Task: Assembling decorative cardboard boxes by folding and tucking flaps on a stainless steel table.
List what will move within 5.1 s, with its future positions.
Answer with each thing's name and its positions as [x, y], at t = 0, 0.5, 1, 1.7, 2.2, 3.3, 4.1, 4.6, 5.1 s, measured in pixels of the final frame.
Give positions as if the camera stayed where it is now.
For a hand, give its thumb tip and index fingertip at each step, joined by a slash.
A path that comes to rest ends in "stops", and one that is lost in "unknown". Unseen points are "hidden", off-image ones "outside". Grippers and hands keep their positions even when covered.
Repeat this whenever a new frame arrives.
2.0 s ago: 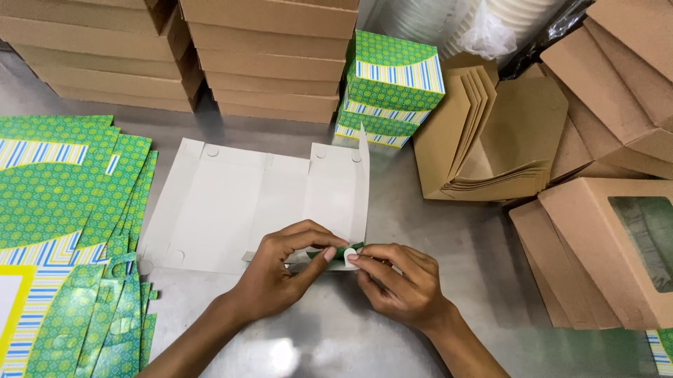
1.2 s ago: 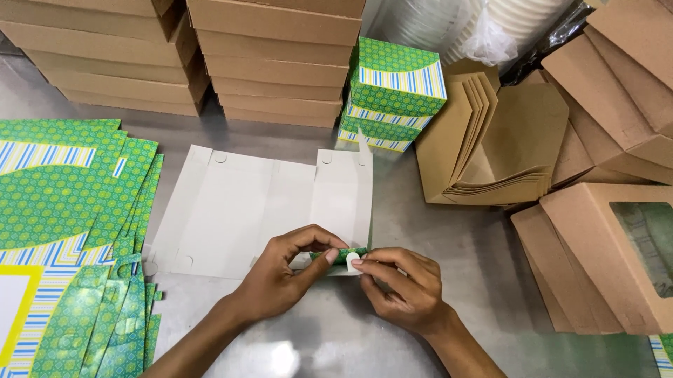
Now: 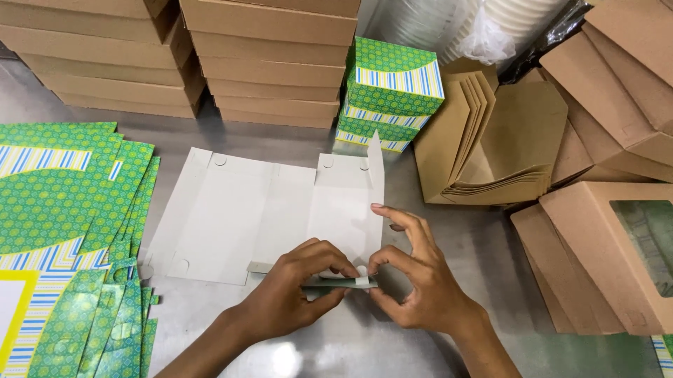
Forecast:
white and green folding cardboard box: [281, 220] [282, 222] [281, 223] [281, 226] [278, 224] [283, 249] [299, 257] [295, 281] [309, 273]
left hand: [346, 291]/[358, 278] [349, 292]/[355, 292] [344, 288]/[356, 287] [348, 283]/[362, 293] [332, 269]/[322, 286] [312, 336]/[353, 341] [243, 346]/[273, 363] [181, 244]/[192, 262] [219, 269]/[223, 204]
right hand: [371, 286]/[373, 274] [367, 290]/[372, 289] [360, 290]/[368, 291] [356, 299]/[364, 295] [355, 290]/[359, 293] [410, 229]/[384, 222] [413, 307]/[391, 288] outside [240, 376]/[234, 348]

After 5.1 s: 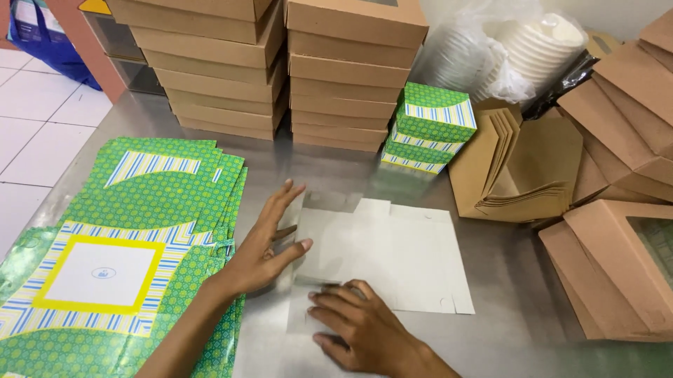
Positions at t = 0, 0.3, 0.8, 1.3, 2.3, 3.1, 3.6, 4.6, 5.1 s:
white and green folding cardboard box: [373, 254] [376, 246] [384, 247] stops
left hand: [309, 243]/[312, 197] [302, 262]/[312, 256] [324, 280]/[331, 270] [330, 281]/[334, 282] [328, 285]/[338, 276] [331, 278]/[332, 280] [329, 277]/[328, 279] [329, 280]/[334, 278] [330, 288]/[333, 285]
right hand: [315, 336]/[310, 313] [327, 304]/[322, 298] [333, 300]/[334, 303] [342, 294]/[342, 300] [347, 288]/[344, 292] [343, 288]/[341, 293] [340, 289]/[339, 293] [346, 283]/[342, 286] [344, 286]/[345, 289]

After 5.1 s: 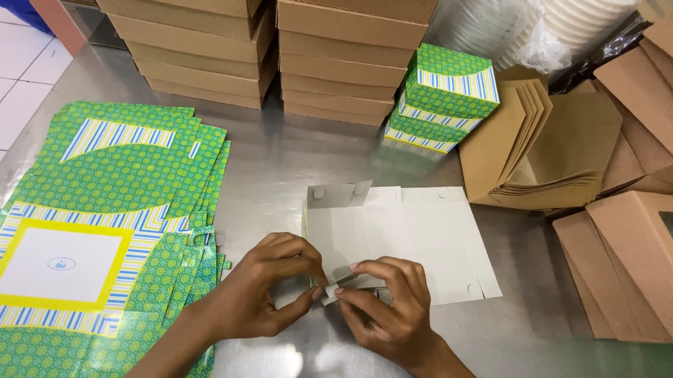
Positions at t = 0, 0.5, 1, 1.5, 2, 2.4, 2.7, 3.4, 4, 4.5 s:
white and green folding cardboard box: [391, 243] [392, 242] [392, 241] [392, 242] [391, 243] [391, 243] [389, 244] [375, 238] [373, 227] [367, 225]
left hand: [323, 291]/[326, 287] [322, 298]/[325, 296] [327, 309]/[326, 297] [326, 309]/[328, 303] [327, 311]/[328, 311] [326, 312]/[329, 310] [321, 305]/[323, 306] [325, 282]/[330, 249] [328, 274]/[329, 278] [333, 279]/[331, 284]
right hand: [340, 286]/[341, 292] [338, 292]/[341, 303] [338, 294]/[344, 288] [335, 301]/[345, 301] [330, 311]/[340, 308] [330, 310]/[333, 307] [327, 305]/[331, 302] [380, 325]/[380, 268] [395, 278]/[395, 275] [380, 263]/[382, 263]

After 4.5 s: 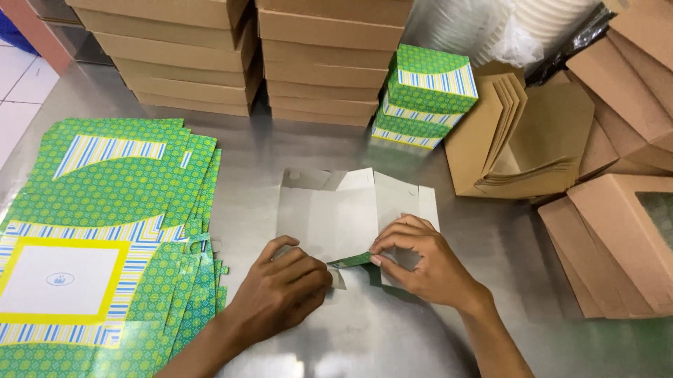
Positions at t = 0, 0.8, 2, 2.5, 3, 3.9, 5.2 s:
white and green folding cardboard box: [355, 223] [343, 227] [339, 224] [337, 224] [335, 227] stops
left hand: [326, 277]/[323, 282] [327, 269]/[325, 274] [321, 264]/[321, 271] [320, 262]/[320, 270] [326, 269]/[323, 275] [340, 296]/[338, 277] [333, 281]/[335, 280]
right hand: [371, 259]/[372, 259] [344, 261]/[344, 265] [340, 259]/[340, 261] [336, 265]/[333, 270] [336, 251]/[331, 252] [334, 263]/[343, 277] [337, 261]/[343, 271]

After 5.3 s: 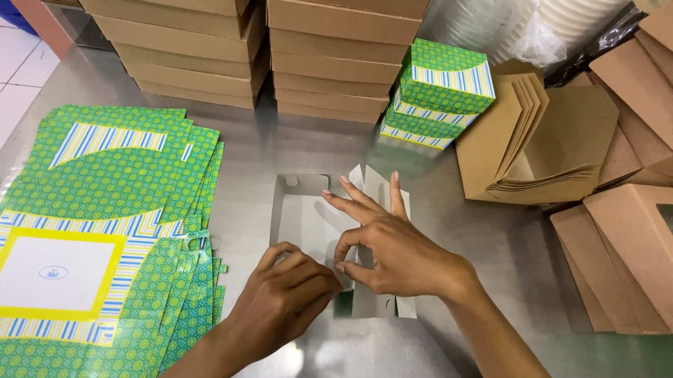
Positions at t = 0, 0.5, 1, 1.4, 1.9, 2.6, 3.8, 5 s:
white and green folding cardboard box: [341, 235] [344, 242] [341, 238] [361, 230] [336, 242] [347, 238] [344, 232] [334, 230]
left hand: [337, 288]/[336, 289] [319, 283]/[327, 281] [271, 221]/[260, 186] [295, 250]/[280, 202] [259, 213]/[267, 192] [365, 318]/[373, 292] [352, 265]/[358, 263] [347, 272]/[359, 267]
right hand: [340, 269]/[344, 278] [362, 219]/[358, 224] [365, 239]/[374, 239] [387, 233]/[394, 242] [406, 259]/[378, 254] [391, 279]/[384, 278] [386, 297]/[379, 298] [362, 276]/[368, 294]

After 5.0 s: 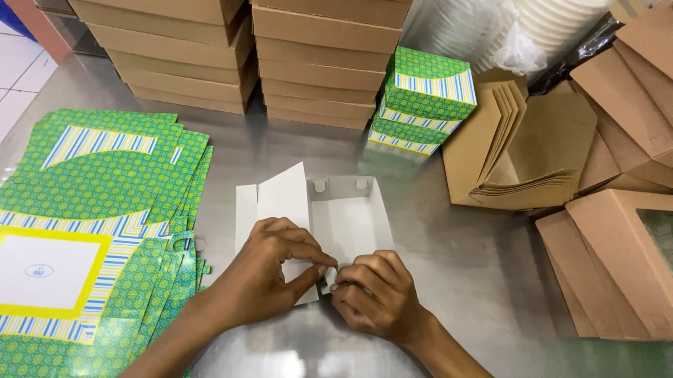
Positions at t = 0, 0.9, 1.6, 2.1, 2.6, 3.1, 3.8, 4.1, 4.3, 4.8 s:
white and green folding cardboard box: [313, 231] [319, 227] [323, 231] [325, 232] [327, 232] [333, 232] [335, 239] [335, 236] [342, 222] [349, 207]
left hand: [326, 273]/[337, 267] [329, 295]/[338, 256] [330, 294]/[343, 267] [329, 288]/[345, 265] [327, 285]/[341, 257] [316, 287]/[323, 290] [264, 228]/[290, 212] [281, 217]/[262, 185] [288, 214]/[271, 175] [353, 239]/[346, 222]
right hand: [340, 277]/[344, 294] [338, 279]/[343, 273] [339, 287]/[344, 284] [336, 280]/[340, 279] [336, 279]/[341, 278] [421, 211]/[409, 205] [401, 203]/[383, 227] [395, 215]/[391, 205] [406, 209]/[406, 197] [409, 218]/[412, 220]

